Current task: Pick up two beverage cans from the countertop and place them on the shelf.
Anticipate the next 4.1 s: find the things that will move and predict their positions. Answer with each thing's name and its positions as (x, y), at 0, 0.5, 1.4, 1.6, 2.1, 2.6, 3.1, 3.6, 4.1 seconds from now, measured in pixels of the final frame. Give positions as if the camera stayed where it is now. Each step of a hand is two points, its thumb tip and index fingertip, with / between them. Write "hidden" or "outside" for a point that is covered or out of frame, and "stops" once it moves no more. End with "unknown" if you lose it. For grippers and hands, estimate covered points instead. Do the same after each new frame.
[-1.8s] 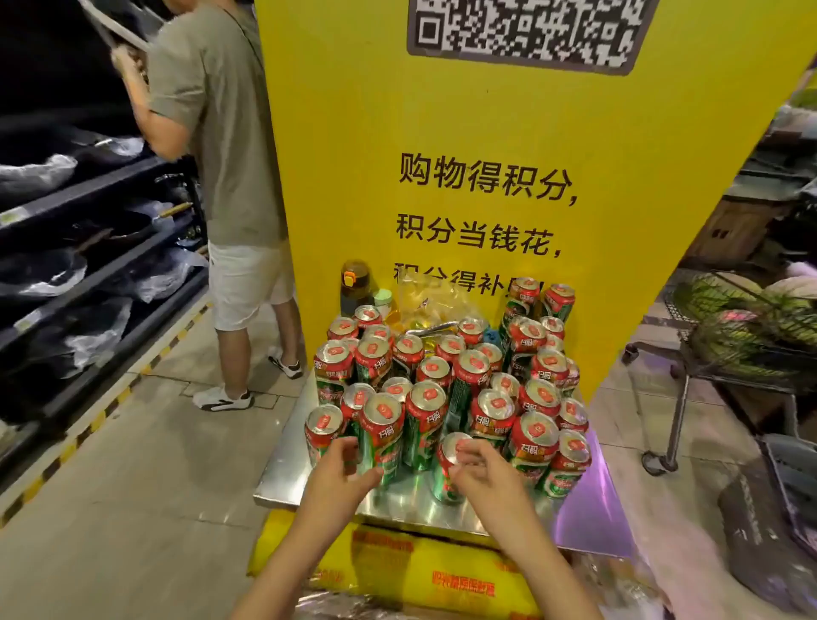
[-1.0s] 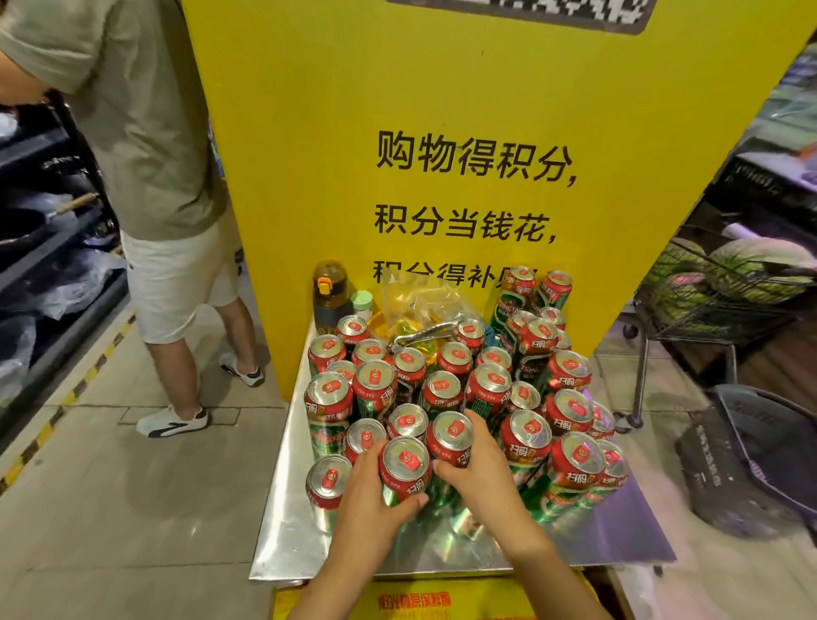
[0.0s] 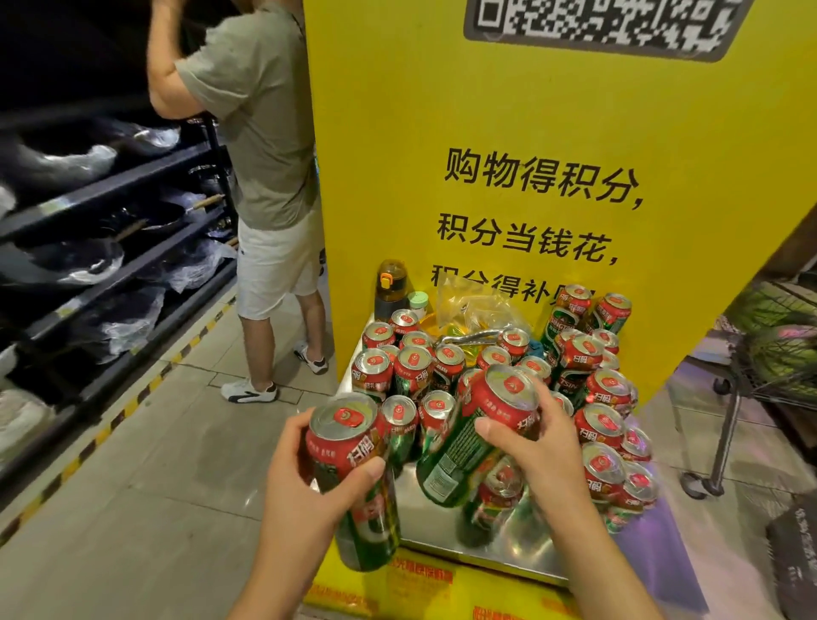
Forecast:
tall green and red beer can: (354, 479) outside hidden hidden hidden hidden hidden hidden hidden
tall green and red beer can: (477, 435) outside hidden hidden hidden hidden hidden hidden hidden
left hand: (384, 477)/(347, 410) outside unknown
right hand: (463, 432)/(499, 371) outside/(436, 523) unknown

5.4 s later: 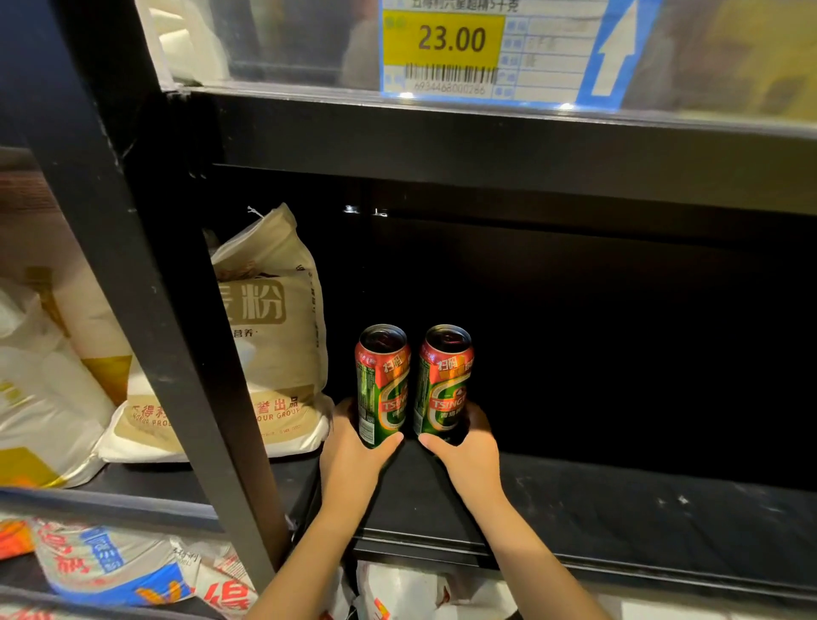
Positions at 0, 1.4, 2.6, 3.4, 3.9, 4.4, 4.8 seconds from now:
tall green and red beer can: (383, 384) (388, 375) (373, 366) hidden hidden hidden hidden
left hand: (402, 433)/(363, 406) (412, 431)/(376, 408) (395, 425)/(371, 405) outside unknown
right hand: (419, 435)/(453, 403) (415, 437)/(451, 406) (413, 435)/(440, 419) outside unknown

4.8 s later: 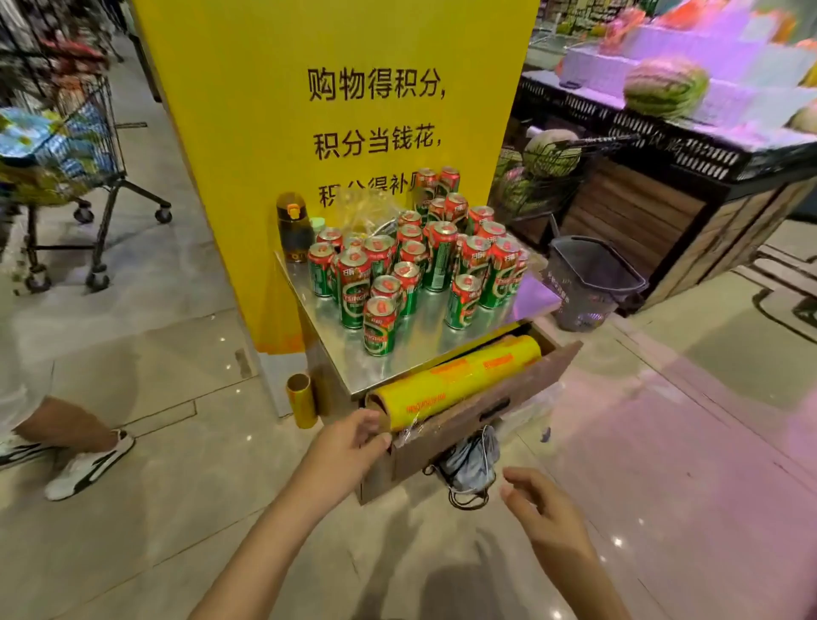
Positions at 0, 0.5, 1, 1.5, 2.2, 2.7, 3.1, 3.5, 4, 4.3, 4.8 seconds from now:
tall green and red beer can: (354, 288) (354, 288) (354, 289) (354, 290) (323, 252) (226, 333) hidden hidden hidden hidden hidden
tall green and red beer can: (379, 260) (379, 260) (380, 257) (381, 264) (390, 193) (309, 249) outside hidden hidden hidden hidden
left hand: (388, 430)/(386, 412) (342, 319)/(338, 312) (363, 279)/(333, 269) (373, 277)/(351, 255) (359, 236)/(324, 218) (272, 286)/(201, 295) unknown
right hand: (499, 490)/(494, 479) (426, 301)/(421, 288) (375, 259)/(370, 231) (375, 268)/(368, 247) (388, 193)/(383, 166) (316, 244)/(279, 212) outside unknown

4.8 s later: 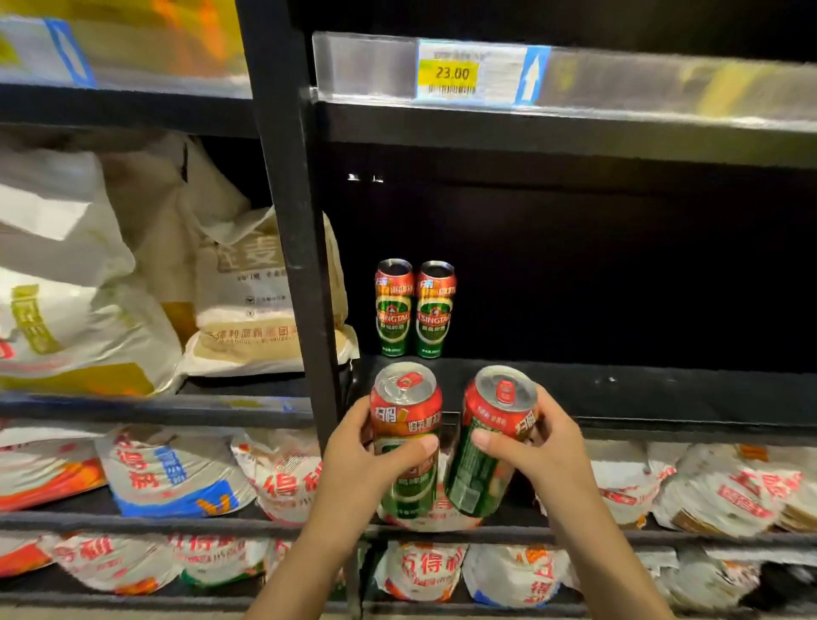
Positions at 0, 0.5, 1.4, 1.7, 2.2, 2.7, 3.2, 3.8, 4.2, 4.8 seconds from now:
tall green and red beer can: (406, 441) (402, 339) (397, 332) (396, 337) (394, 339) (394, 341) (392, 341) (393, 340) (393, 339) hidden
tall green and red beer can: (490, 441) (458, 343) (444, 337) (444, 341) (441, 341) (440, 341) (440, 340) (440, 340) (437, 340) hidden
left hand: (437, 446)/(407, 397) (426, 339)/(399, 310) (402, 350)/(373, 326) (412, 374)/(380, 337) (406, 377)/(378, 345) (406, 381)/(377, 347) (404, 381)/(377, 347) (405, 379)/(377, 346) (403, 396)/(366, 358) outside
right hand: (463, 444)/(488, 386) (439, 339)/(458, 306) (426, 368)/(445, 322) (424, 382)/(442, 339) (423, 386)/(442, 339) (420, 386)/(441, 342) (415, 383)/(443, 345) (413, 382)/(444, 344) (438, 399)/(478, 365) outside

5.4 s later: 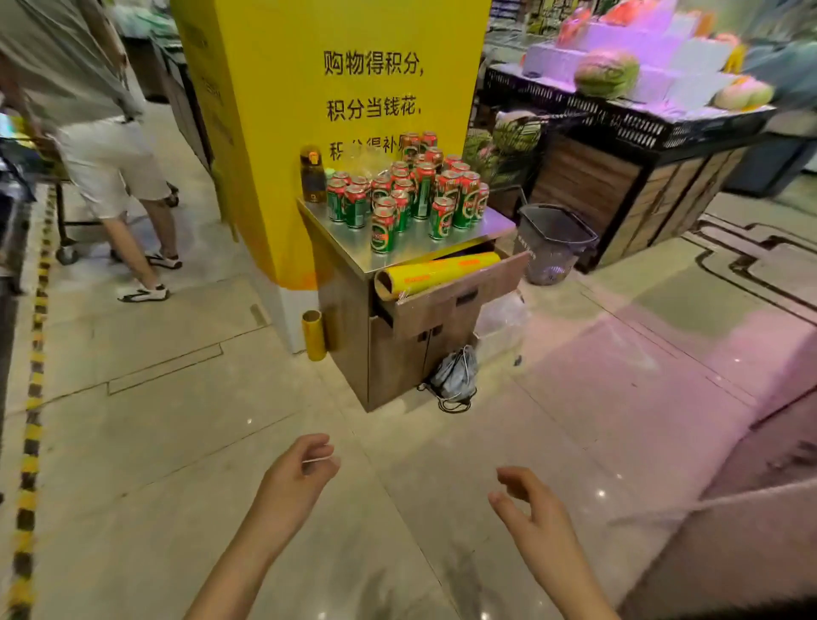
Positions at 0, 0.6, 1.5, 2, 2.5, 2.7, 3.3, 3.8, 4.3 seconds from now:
short green and red beer can: (442, 217) (442, 217) (442, 217) (440, 211) (424, 209) (427, 200) (431, 188) stops
left hand: (336, 463)/(334, 444) (427, 276)/(424, 272) (458, 211)/(437, 208) (452, 210)/(436, 201) (437, 210)/(417, 202) (438, 202)/(414, 189) (460, 185)/(442, 173) (466, 193)/(446, 178) (468, 196)/(447, 187)
right hand: (487, 498)/(489, 479) (503, 288)/(503, 280) (480, 200)/(482, 191) (460, 186)/(472, 178) (460, 190)/(471, 180) (460, 188)/(471, 180) (468, 189)/(472, 177) (472, 197)/(477, 181) (471, 205)/(473, 191)

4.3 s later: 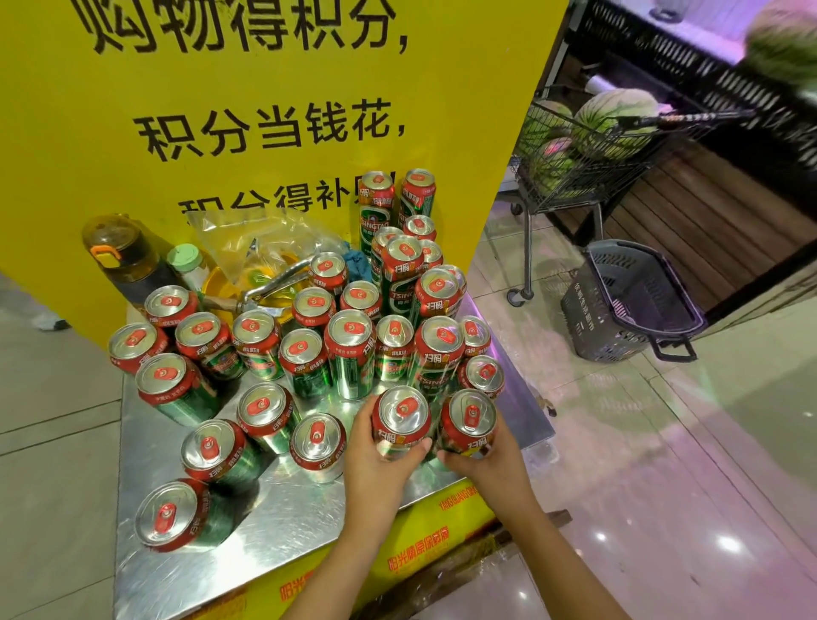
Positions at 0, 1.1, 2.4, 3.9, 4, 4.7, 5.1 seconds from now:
tall green and red beer can: (466, 427) outside hidden hidden hidden hidden hidden

